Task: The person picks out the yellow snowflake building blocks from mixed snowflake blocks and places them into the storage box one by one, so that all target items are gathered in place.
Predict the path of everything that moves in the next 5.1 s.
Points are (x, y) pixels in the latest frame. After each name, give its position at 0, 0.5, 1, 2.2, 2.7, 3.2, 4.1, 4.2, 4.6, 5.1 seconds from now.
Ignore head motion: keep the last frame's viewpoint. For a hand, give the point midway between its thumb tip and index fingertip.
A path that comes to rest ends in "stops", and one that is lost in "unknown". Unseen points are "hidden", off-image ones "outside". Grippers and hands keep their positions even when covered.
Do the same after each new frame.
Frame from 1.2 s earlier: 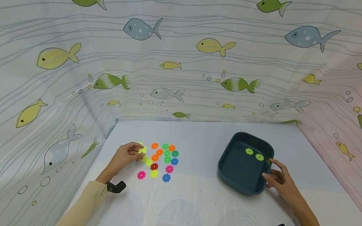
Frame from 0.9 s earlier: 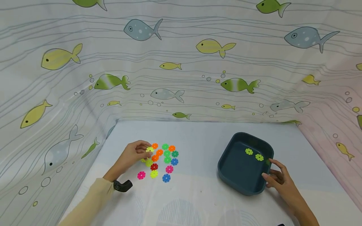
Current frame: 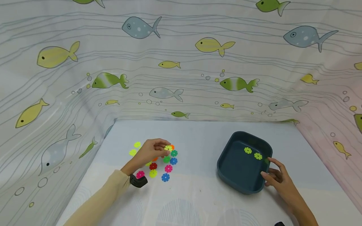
yellow snowflake block: (168, 148) (175, 150) (182, 149) (210, 150) (221, 149) (235, 150) (253, 154) (254, 155) (255, 156) (258, 160)
left hand: (167, 149) (173, 151) (180, 151) (209, 152) (220, 152) (235, 152) (254, 157) (254, 157) (255, 159) (257, 163)

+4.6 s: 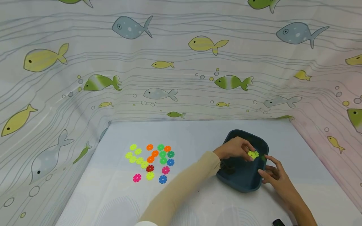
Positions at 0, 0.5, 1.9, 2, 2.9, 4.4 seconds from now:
yellow snowflake block: (251, 154) (254, 158) (254, 161) stops
left hand: (251, 157) (253, 161) (254, 162) (254, 161) (252, 154) (206, 154)

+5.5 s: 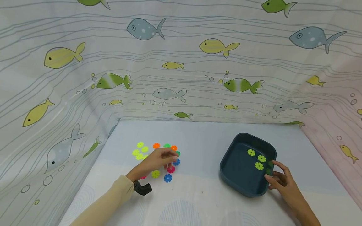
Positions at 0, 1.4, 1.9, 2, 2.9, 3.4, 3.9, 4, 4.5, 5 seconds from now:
yellow snowflake block: (136, 153) (136, 153) (136, 153) (136, 153) (136, 152) (138, 150) (144, 148) (146, 148) (153, 146) (159, 146)
left hand: (173, 159) (138, 150) (133, 152) (133, 152) (133, 152) (134, 149) (140, 149) (142, 149) (149, 148) (156, 148)

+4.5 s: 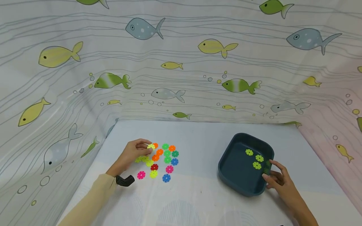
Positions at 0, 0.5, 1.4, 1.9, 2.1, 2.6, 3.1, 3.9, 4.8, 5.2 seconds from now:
yellow snowflake block: (151, 146) (158, 146) (172, 145) (179, 145) (183, 145) (190, 145) (198, 147) (216, 148) (234, 150) (241, 150)
left hand: (148, 148) (154, 148) (169, 146) (176, 147) (180, 147) (187, 147) (196, 148) (214, 150) (233, 151) (240, 151)

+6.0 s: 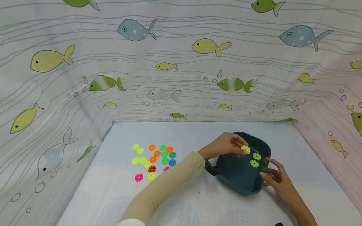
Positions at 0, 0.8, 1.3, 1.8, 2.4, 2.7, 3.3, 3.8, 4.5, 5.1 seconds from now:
yellow snowflake block: (245, 149) (249, 152) (249, 153) (247, 156) (245, 157) stops
left hand: (245, 150) (249, 153) (248, 154) (246, 157) (244, 158) (244, 158) (245, 156) (242, 155) (222, 152) (205, 155)

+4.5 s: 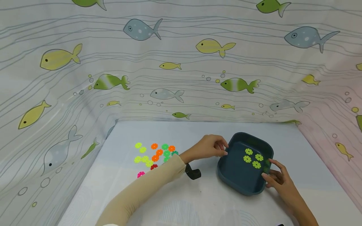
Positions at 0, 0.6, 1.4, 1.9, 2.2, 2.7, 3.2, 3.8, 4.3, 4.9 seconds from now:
left hand: (224, 152) (207, 155) (181, 157) (166, 154) (158, 153) (147, 150) (139, 147) (134, 146) stops

